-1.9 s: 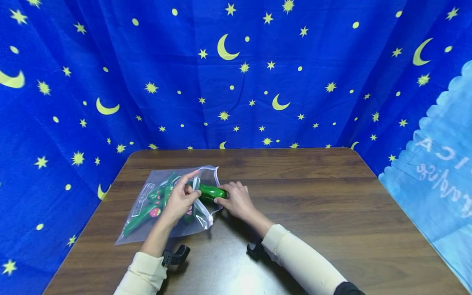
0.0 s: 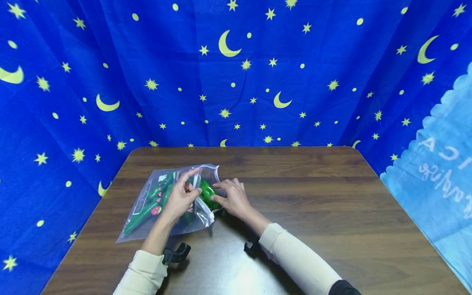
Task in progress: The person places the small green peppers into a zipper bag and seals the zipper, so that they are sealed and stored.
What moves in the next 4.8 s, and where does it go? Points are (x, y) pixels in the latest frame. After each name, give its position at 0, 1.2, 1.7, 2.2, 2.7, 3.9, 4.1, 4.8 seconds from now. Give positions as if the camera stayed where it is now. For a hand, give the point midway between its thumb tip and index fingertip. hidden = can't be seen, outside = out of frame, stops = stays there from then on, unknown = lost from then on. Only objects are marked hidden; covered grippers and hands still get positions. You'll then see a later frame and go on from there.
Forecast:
left hand: (198, 179) (201, 182) (202, 184) (201, 183) (204, 186) (204, 187) (200, 190) (195, 231)
right hand: (210, 192) (218, 197) (206, 194) (208, 195) (221, 203) (211, 231) stops

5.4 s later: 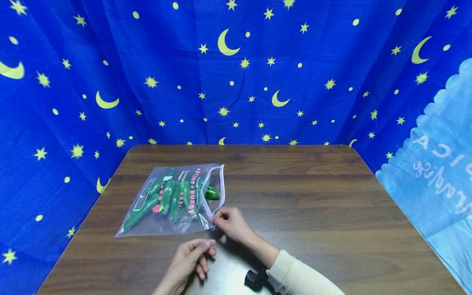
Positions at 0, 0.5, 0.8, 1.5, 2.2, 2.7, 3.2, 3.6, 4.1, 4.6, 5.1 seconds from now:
small glossy green pepper: (210, 193) (210, 193) (210, 193) (208, 194) (208, 192) (207, 193) (208, 191) (207, 185) (204, 179) stops
left hand: (211, 244) (209, 233) (209, 232) (204, 228) (204, 227) (202, 230) (202, 232) (204, 233) (205, 234) (208, 236) (208, 237)
right hand: (211, 222) (210, 223) (210, 223) (207, 221) (206, 221) (204, 218) (205, 208) (208, 200) (211, 191) (215, 180) (216, 170)

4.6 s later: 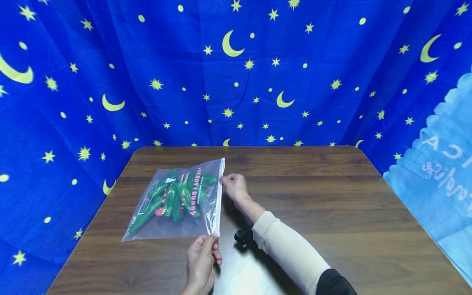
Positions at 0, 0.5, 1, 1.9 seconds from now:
right hand: (220, 182) (220, 171) (221, 166) (221, 162)

